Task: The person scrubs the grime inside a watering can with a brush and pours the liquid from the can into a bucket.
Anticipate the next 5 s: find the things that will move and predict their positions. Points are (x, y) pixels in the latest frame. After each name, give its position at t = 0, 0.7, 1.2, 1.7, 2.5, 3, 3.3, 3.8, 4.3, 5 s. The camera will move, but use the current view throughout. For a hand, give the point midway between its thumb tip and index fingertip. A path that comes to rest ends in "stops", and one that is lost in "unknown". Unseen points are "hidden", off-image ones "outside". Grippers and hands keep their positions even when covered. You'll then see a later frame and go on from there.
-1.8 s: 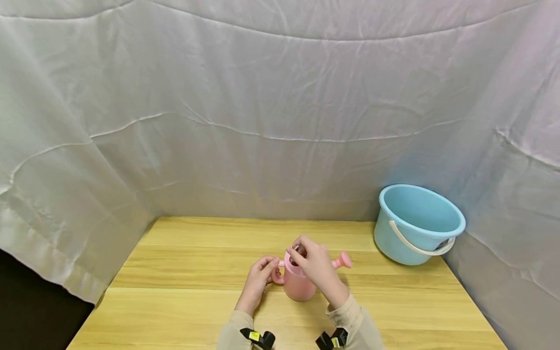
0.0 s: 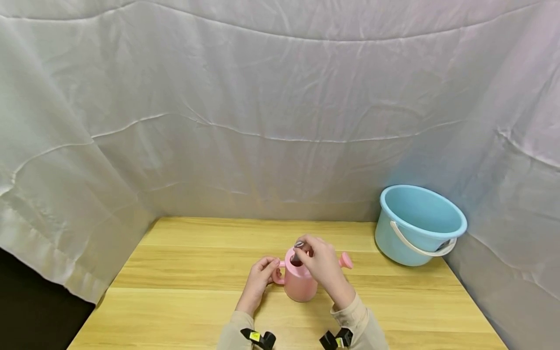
right hand: (297, 247) (297, 256) (298, 256) (299, 251) (301, 248) (301, 255) (304, 254) (308, 243) (309, 244) (304, 253)

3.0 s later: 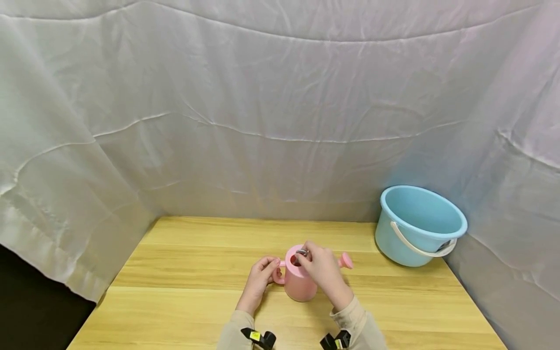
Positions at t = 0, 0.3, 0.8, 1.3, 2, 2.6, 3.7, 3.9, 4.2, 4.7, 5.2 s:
right hand: (302, 255) (304, 254) (309, 243) (309, 245) (305, 254) (308, 249) (304, 247) (302, 250) (301, 253) (301, 256) (300, 248)

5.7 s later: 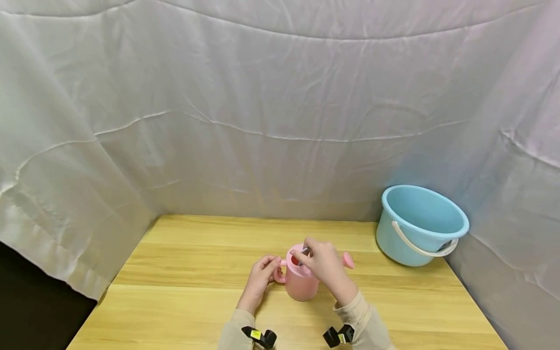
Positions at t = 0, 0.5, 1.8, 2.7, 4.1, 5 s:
gray-handled scrub brush: (305, 252) (299, 260) (298, 259) (296, 259) (298, 252) (298, 249)

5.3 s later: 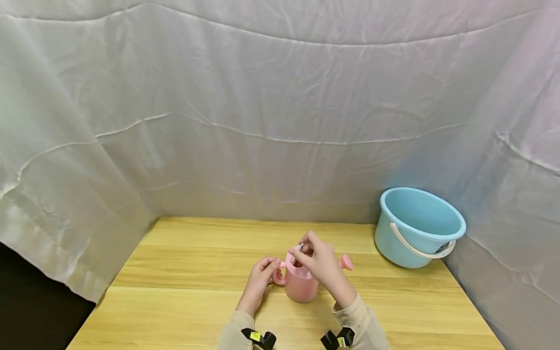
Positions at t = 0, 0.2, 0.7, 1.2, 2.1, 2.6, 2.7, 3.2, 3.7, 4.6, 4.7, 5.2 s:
right hand: (297, 250) (297, 250) (297, 256) (298, 257) (303, 249) (302, 252) (302, 253) (305, 252) (306, 249) (308, 247) (306, 247) (302, 250)

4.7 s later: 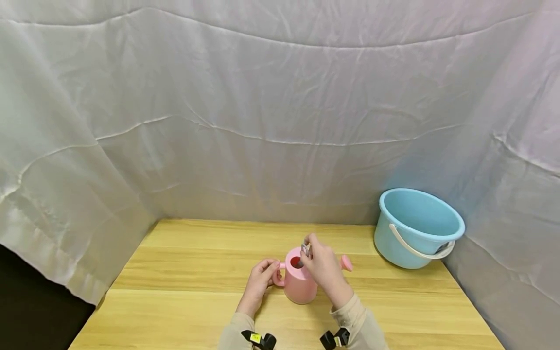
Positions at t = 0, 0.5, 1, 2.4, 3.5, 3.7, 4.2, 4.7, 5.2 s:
gray-handled scrub brush: (303, 253) (303, 253) (305, 256) (303, 257) (300, 261) stops
right hand: (306, 248) (301, 251) (299, 261) (298, 261) (301, 253) (302, 250) (301, 257) stops

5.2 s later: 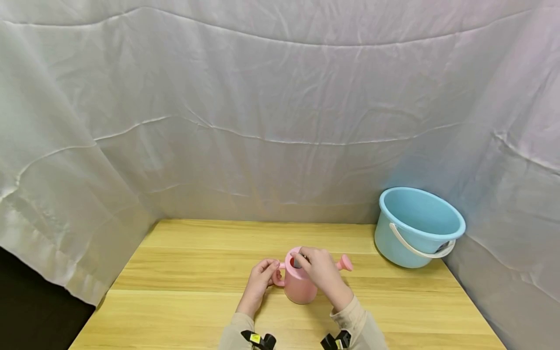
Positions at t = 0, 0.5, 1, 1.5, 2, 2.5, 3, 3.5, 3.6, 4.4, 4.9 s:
gray-handled scrub brush: (297, 262) (298, 259) (298, 261) (297, 262) (298, 262) (298, 258) (297, 259) (297, 262) (297, 262) (297, 259) (300, 251)
right hand: (299, 260) (301, 251) (300, 255) (299, 260) (300, 258) (301, 249) (301, 251) (297, 256) (296, 254) (294, 250) (297, 245)

